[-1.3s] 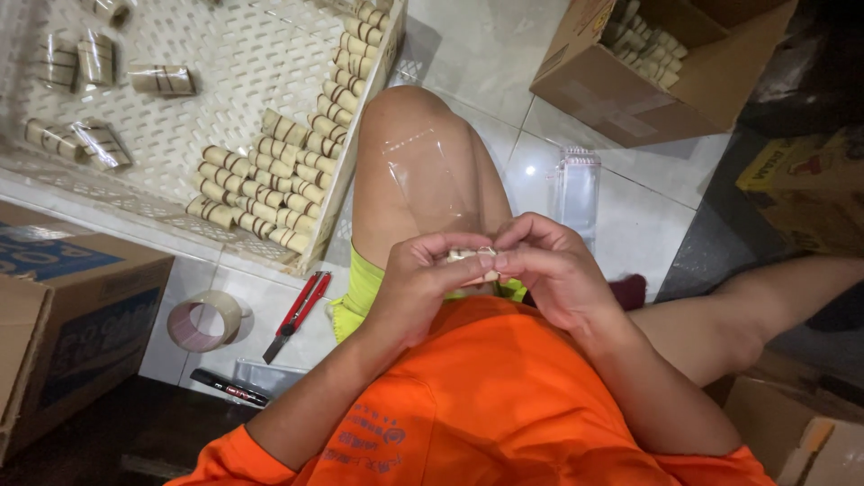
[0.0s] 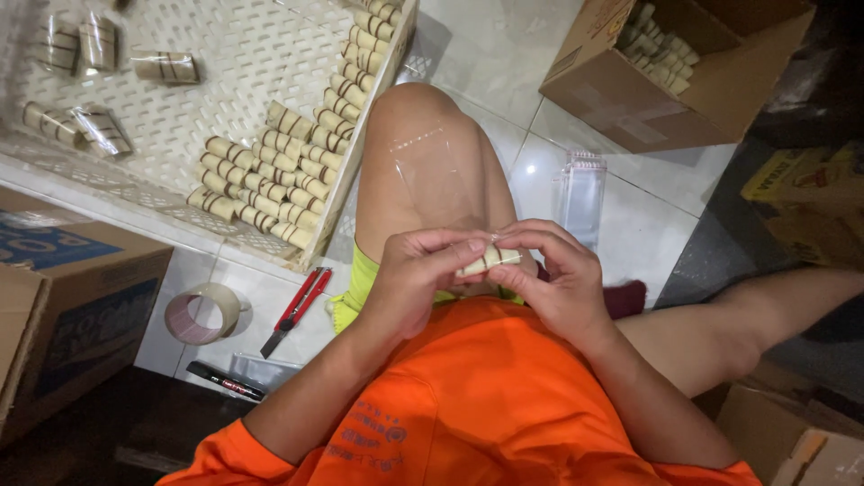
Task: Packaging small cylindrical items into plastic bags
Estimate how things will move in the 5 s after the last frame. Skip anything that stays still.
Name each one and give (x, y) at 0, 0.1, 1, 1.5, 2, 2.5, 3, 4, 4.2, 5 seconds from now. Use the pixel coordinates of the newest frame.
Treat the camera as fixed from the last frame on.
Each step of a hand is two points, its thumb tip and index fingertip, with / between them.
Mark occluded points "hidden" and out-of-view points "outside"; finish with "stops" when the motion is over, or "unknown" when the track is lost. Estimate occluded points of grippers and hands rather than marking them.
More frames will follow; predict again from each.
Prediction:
cream roll with brown stripes: (289, 121) (289, 121) (289, 121) (289, 121) (289, 121) (304, 78) (530, 192) (544, 242) (546, 253) (525, 258)
small clear plastic bag: (432, 178) (432, 178) (432, 178) (424, 169) (325, 179) (198, 193) (453, 218) (543, 263) (548, 257) (538, 258)
left hand: (487, 249)/(486, 234) (492, 262)/(487, 236) (247, 152)/(291, 137) (404, 215)/(371, 180) (180, 161)/(185, 148) (154, 165)/(170, 151) (439, 178)/(460, 164) (555, 241)/(558, 230) (559, 250)/(558, 237) (552, 270)/(547, 244)
right hand: (487, 271)/(502, 244) (491, 267)/(504, 243) (445, 208)/(469, 189) (434, 199)/(455, 164) (267, 123)/(256, 82) (295, 87)/(289, 42) (530, 210)/(539, 172) (569, 282)/(584, 255) (558, 281)/(572, 278) (548, 266)/(558, 234)

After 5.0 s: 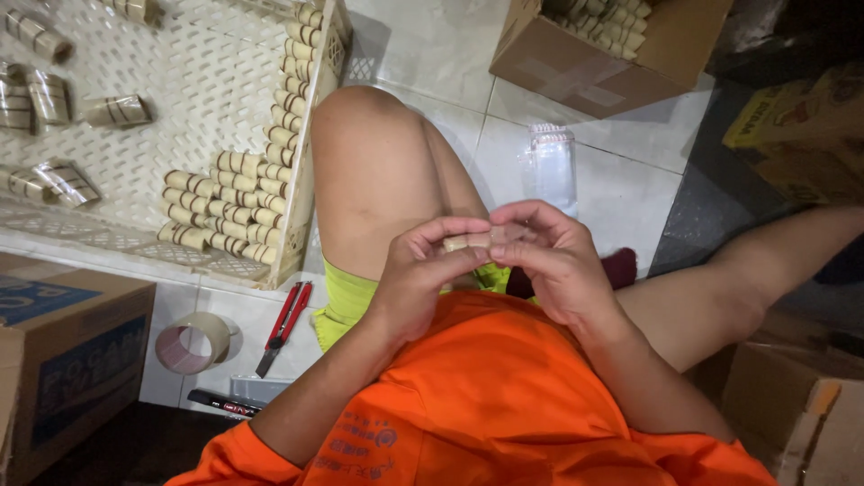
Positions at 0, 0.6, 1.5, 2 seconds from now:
cream roll with brown stripes: (475, 243) (479, 255) (470, 256) (421, 233)
small clear plastic bag: (483, 242) (486, 251) (470, 258) (422, 233)
left hand: (490, 252)/(487, 226) (472, 248)/(473, 226) (492, 270)/(487, 245) (417, 229)/(423, 240)
right hand: (491, 249)/(500, 215) (495, 258)/(517, 265) (485, 263)/(492, 174) (454, 255)/(459, 222)

